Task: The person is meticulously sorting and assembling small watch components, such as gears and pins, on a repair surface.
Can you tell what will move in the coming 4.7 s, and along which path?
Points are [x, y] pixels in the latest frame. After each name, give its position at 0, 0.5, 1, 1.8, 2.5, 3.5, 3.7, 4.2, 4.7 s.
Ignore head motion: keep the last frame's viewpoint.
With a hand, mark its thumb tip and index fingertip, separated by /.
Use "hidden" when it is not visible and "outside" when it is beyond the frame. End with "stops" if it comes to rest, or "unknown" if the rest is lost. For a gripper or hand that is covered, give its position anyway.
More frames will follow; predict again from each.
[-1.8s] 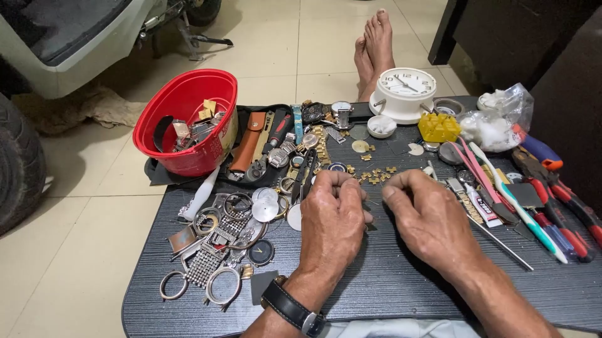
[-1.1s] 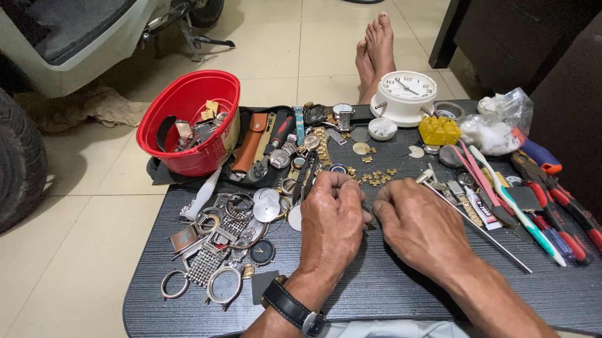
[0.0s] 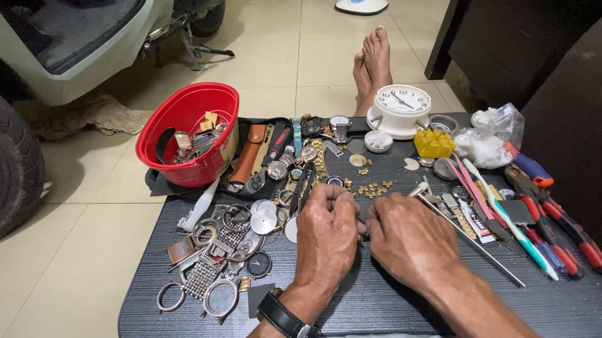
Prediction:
left hand: [349, 200]/[352, 199] [348, 200]/[353, 200] [346, 198]/[349, 200] [344, 198]/[347, 196] [337, 198]/[343, 196] [344, 197]/[346, 196] [346, 198]/[350, 197] [347, 193]/[352, 190] [341, 195]/[348, 191]
right hand: [376, 224]/[379, 231] [381, 221]/[383, 227] [380, 227]/[380, 228] [387, 221]/[395, 225] [397, 222]/[392, 223] [380, 221]/[388, 228] [396, 213]/[394, 218] [391, 226]/[382, 213] [387, 231]/[373, 224]

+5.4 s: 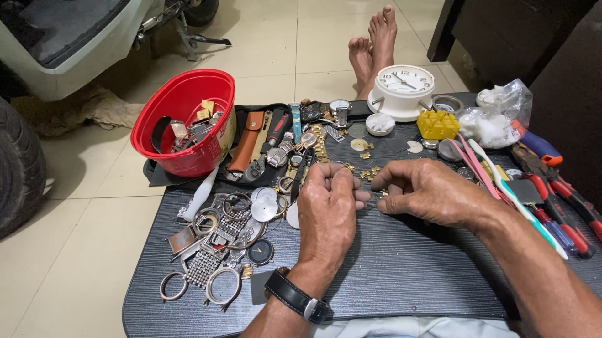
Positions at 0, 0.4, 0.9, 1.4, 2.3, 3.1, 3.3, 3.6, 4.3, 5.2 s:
tiny metal pin: [374, 204] [377, 199] [384, 189] [379, 178] hidden hidden hidden hidden hidden hidden
left hand: [342, 174]/[348, 173] [342, 175]/[348, 173] [349, 179]/[357, 177] [368, 183]/[374, 182] [367, 180]/[373, 182] [368, 172]/[375, 174] [365, 170]/[373, 173] [363, 170]/[371, 175] stops
right hand: [383, 211]/[381, 198] [383, 213]/[382, 205] [391, 200]/[392, 189] [381, 188]/[380, 173] [389, 177]/[391, 164] [389, 174]/[395, 164] [391, 173]/[397, 163] [386, 175]/[390, 166] [390, 175]/[393, 165] [396, 178]/[389, 164]

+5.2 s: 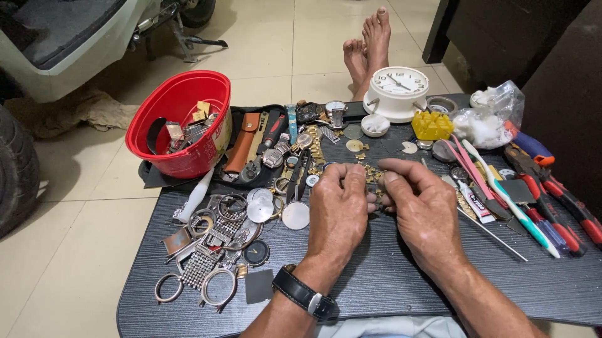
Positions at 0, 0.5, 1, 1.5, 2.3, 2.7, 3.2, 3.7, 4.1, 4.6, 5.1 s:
gold watch band section: [368, 177] [378, 173] [379, 176] [366, 177] [370, 177] [370, 178] [370, 179] [369, 183] [371, 186] [369, 192] [369, 192]
left hand: [354, 172]/[362, 175] [365, 178]/[371, 180] [365, 177]/[370, 185] [353, 172]/[360, 175] [357, 171]/[364, 177] [358, 172]/[365, 178] [359, 171]/[364, 177] [355, 172]/[367, 182] [367, 183]/[374, 190] [360, 188]/[371, 187] [372, 199]/[371, 195]
right hand: [390, 178]/[383, 164] [387, 174]/[389, 164] [387, 174]/[391, 170] [365, 182]/[366, 176] [377, 183]/[376, 178] [378, 181]/[374, 179] [376, 182]/[372, 180] [374, 183]/[372, 179] [378, 189]/[378, 177] [377, 195]/[379, 188] [407, 179]/[412, 174]

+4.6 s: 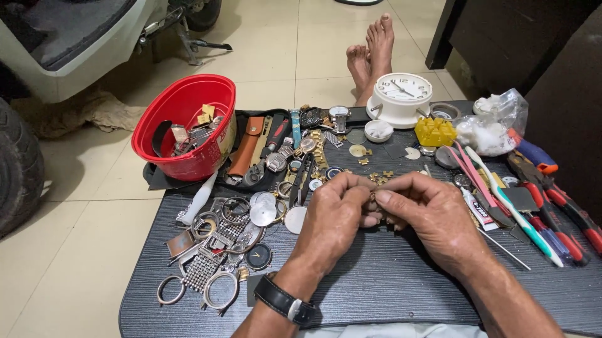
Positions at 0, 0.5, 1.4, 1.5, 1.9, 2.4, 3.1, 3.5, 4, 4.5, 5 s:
small metal watchmaker's hammer: [482, 232] [482, 232] [423, 183] [434, 194] [429, 169] [395, 196] [393, 199] [396, 196] [393, 200] [397, 194] [392, 200]
left hand: [364, 191]/[374, 191] [376, 203]/[375, 199] [371, 212]/[367, 212] stops
right hand: [381, 199]/[382, 192] [411, 183]/[416, 178] [428, 194]/[442, 204] [425, 201]/[440, 201] [442, 176]/[448, 184] [410, 211]/[414, 214] [407, 214]/[412, 214] [410, 210]/[413, 211] [407, 214]/[411, 213] [411, 208]/[415, 207] [405, 213]/[411, 211]

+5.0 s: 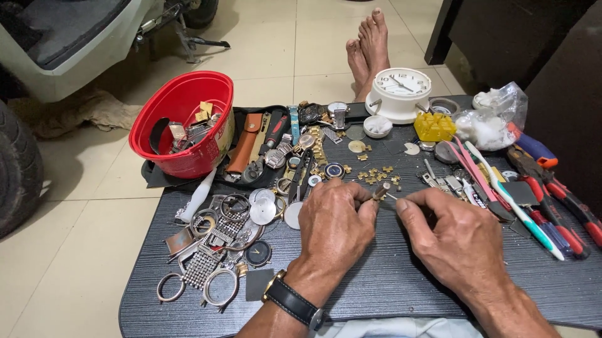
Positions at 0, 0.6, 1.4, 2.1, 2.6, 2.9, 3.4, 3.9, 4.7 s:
small metal watchmaker's hammer: [390, 195] [394, 193] [404, 183] [391, 193] [389, 195] [389, 196] [393, 185] [385, 189] [387, 188]
left hand: [369, 205]/[367, 206] [370, 203]/[366, 205] [374, 198]/[378, 197] [369, 205]/[370, 182] [369, 207]/[363, 173] [365, 210]/[362, 210] [364, 199]/[361, 203] stops
right hand: [405, 209]/[411, 206] [409, 205]/[412, 204] [417, 196]/[423, 198] [405, 205]/[411, 210] [403, 209]/[408, 212] [403, 208]/[408, 213] [406, 199]/[406, 198] stops

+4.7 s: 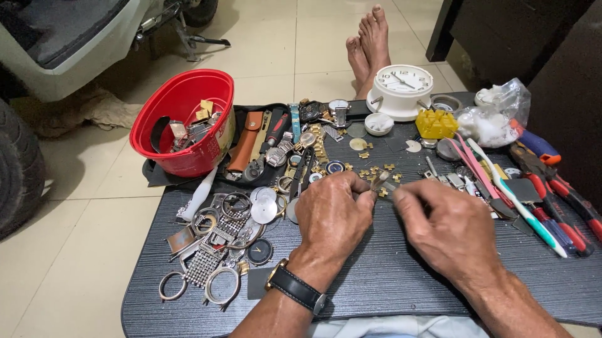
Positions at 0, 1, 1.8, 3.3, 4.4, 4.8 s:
small metal watchmaker's hammer: [388, 186] [391, 182] [385, 186] [404, 173] [419, 178] [427, 176]
gold watch band section: [373, 192] [374, 191] [371, 191] [369, 178] hidden hidden
left hand: [366, 197]/[364, 198] [367, 197]/[365, 201] [364, 198]/[364, 199] [365, 183]/[367, 180] [367, 181]/[370, 179] [378, 182]/[372, 177]
right hand: [402, 197]/[404, 196] [404, 194]/[405, 196] [399, 197]/[402, 200] [413, 187]/[418, 187] [431, 189]/[434, 183] [433, 187]/[438, 176]

